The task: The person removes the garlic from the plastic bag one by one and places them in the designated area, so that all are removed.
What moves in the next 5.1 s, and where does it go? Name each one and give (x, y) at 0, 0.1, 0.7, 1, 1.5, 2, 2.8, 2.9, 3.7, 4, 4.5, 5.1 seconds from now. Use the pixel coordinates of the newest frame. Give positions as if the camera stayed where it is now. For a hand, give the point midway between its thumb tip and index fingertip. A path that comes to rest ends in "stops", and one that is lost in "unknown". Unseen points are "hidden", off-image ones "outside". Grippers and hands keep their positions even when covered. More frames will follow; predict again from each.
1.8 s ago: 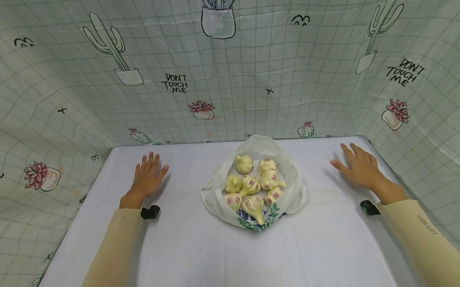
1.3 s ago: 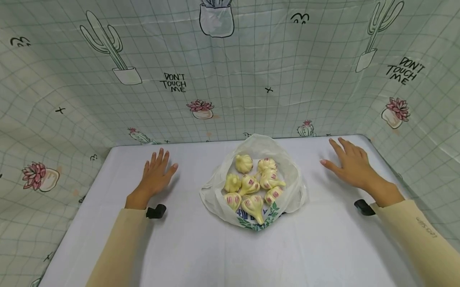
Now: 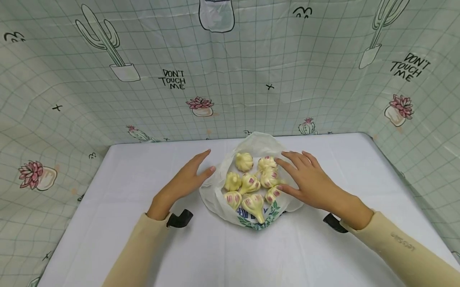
garlic bulb with purple streaks: (270, 179) (270, 179) (270, 179) (266, 178) (268, 176) (269, 177) (267, 179) (267, 179) (273, 177) (285, 166) (304, 152) (315, 151)
left hand: (215, 158) (218, 160) (226, 166) (227, 168) (226, 169) (227, 172) (223, 174) (222, 175) (221, 172) stops
right hand: (278, 173) (275, 174) (267, 184) (268, 190) (274, 196) (273, 195) (275, 195) (275, 195) (277, 180) (287, 168) (306, 153) (316, 151)

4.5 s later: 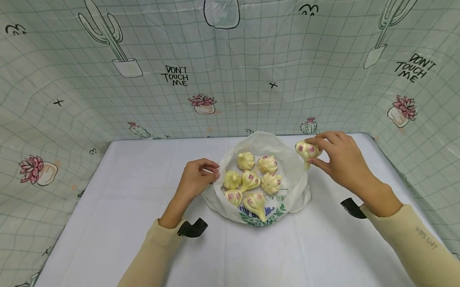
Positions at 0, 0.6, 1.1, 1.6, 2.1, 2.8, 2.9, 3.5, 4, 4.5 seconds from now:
garlic bulb with purple streaks: (307, 151) (317, 151) (316, 154) stops
right hand: (308, 152) (318, 151) (316, 153) (315, 154) (315, 152) (288, 165) (281, 171) (273, 184) stops

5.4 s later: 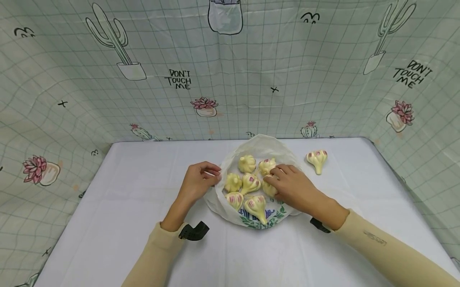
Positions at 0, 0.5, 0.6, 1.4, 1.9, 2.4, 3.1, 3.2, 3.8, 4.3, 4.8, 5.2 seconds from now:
garlic bulb with purple streaks: (270, 187) (275, 179) (277, 176) (304, 157) (321, 151) (332, 150) (339, 153) (339, 154) (338, 157) (336, 160) stops
right hand: (271, 187) (275, 180) (277, 178) (305, 156) (321, 151) (331, 149) (338, 150) (339, 150) (337, 151) (335, 154) (335, 152) (315, 158)

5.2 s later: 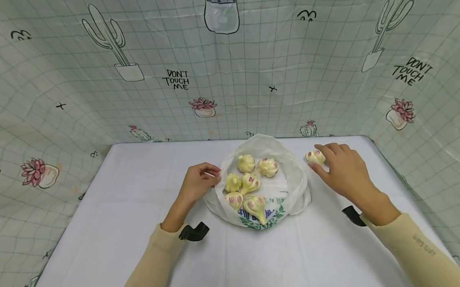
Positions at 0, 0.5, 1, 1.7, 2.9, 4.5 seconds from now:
garlic bulb with purple streaks: (255, 207) (255, 207) (255, 207) (252, 205) (251, 204) (312, 164)
right hand: (314, 157) (286, 174) (267, 191) (254, 202) (253, 203) (310, 164)

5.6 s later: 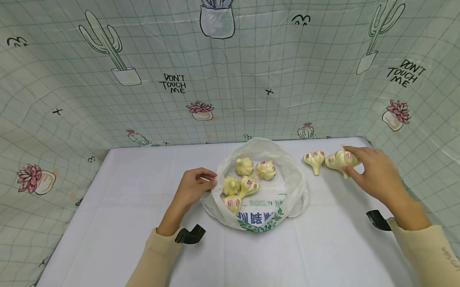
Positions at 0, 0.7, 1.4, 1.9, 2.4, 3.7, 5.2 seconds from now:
garlic bulb with purple streaks: (346, 159) (359, 158) (359, 160) stops
right hand: (343, 159) (355, 157) (355, 157) (352, 157) (350, 157) (291, 172) (237, 201)

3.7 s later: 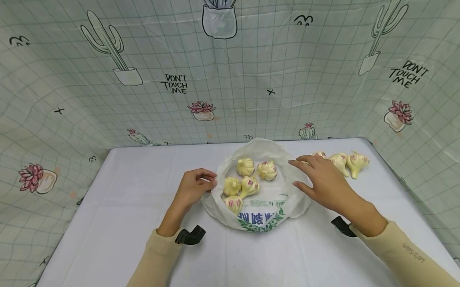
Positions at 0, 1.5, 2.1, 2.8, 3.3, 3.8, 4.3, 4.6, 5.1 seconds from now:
garlic bulb with purple streaks: (234, 204) (234, 204) (233, 206) (235, 208) (244, 205) (262, 191) (282, 182) (293, 178) (311, 172)
right hand: (292, 172) (238, 201) (236, 206) (239, 206) (247, 201) (266, 188) (285, 179) (296, 175) (315, 171)

